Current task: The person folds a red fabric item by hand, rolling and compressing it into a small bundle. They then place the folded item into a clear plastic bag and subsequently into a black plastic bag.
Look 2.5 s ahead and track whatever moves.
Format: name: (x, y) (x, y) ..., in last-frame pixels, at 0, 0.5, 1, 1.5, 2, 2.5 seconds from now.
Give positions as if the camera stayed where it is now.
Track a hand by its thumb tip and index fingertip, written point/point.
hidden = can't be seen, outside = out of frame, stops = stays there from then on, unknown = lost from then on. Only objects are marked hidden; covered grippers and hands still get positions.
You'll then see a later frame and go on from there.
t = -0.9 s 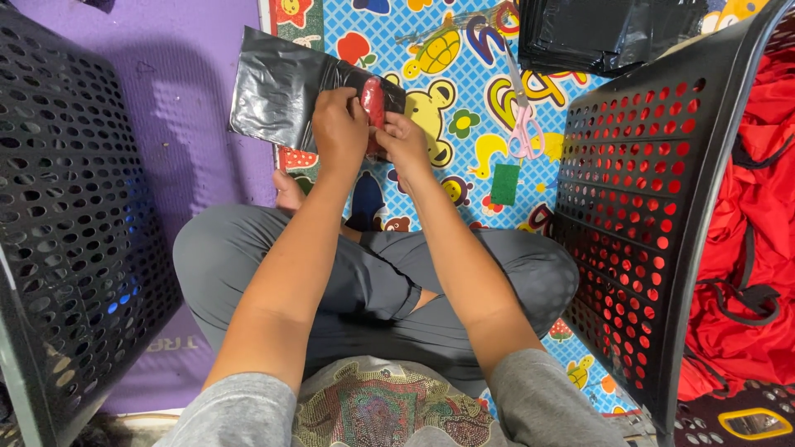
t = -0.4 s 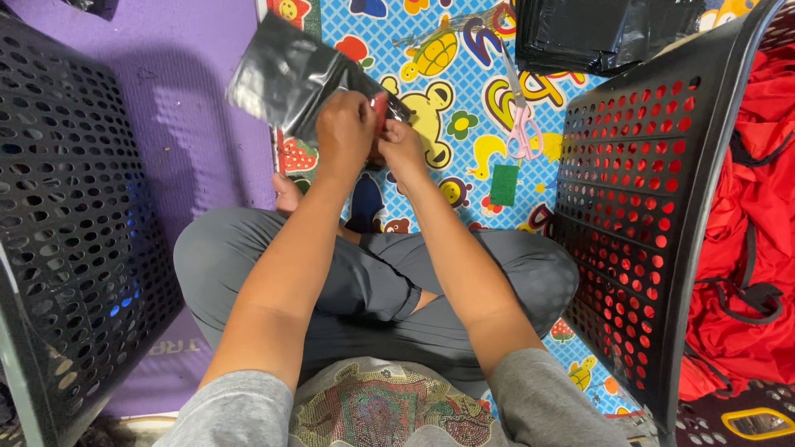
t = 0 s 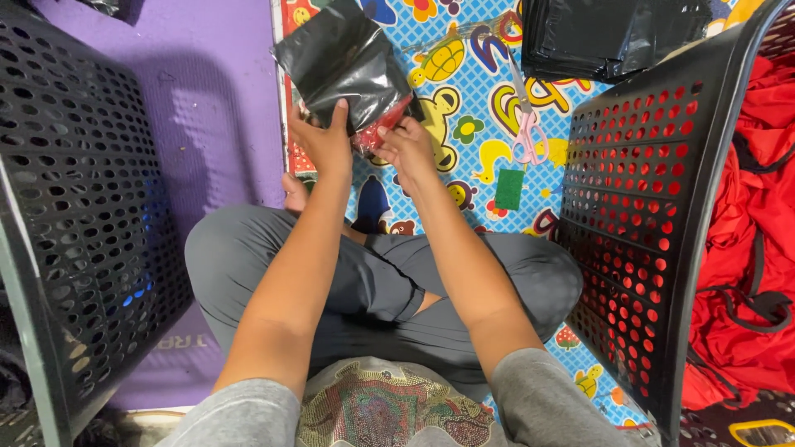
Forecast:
black plastic bag: (345, 67) (353, 73) (351, 83) (356, 81) (358, 84) (347, 81)
red fabric bundle in clear plastic: (379, 128) (394, 118) (399, 116) (400, 119) (407, 117) (396, 123)
left hand: (349, 105)/(300, 107) (382, 106)/(372, 110) (380, 117)/(373, 123) (380, 118)/(371, 122) (394, 118)/(379, 124) (392, 110)/(391, 94)
right hand: (375, 126)/(384, 116) (381, 116)/(390, 112) (385, 121)/(391, 116) (386, 122)/(399, 114) (393, 117)/(399, 115) (393, 128)/(391, 125)

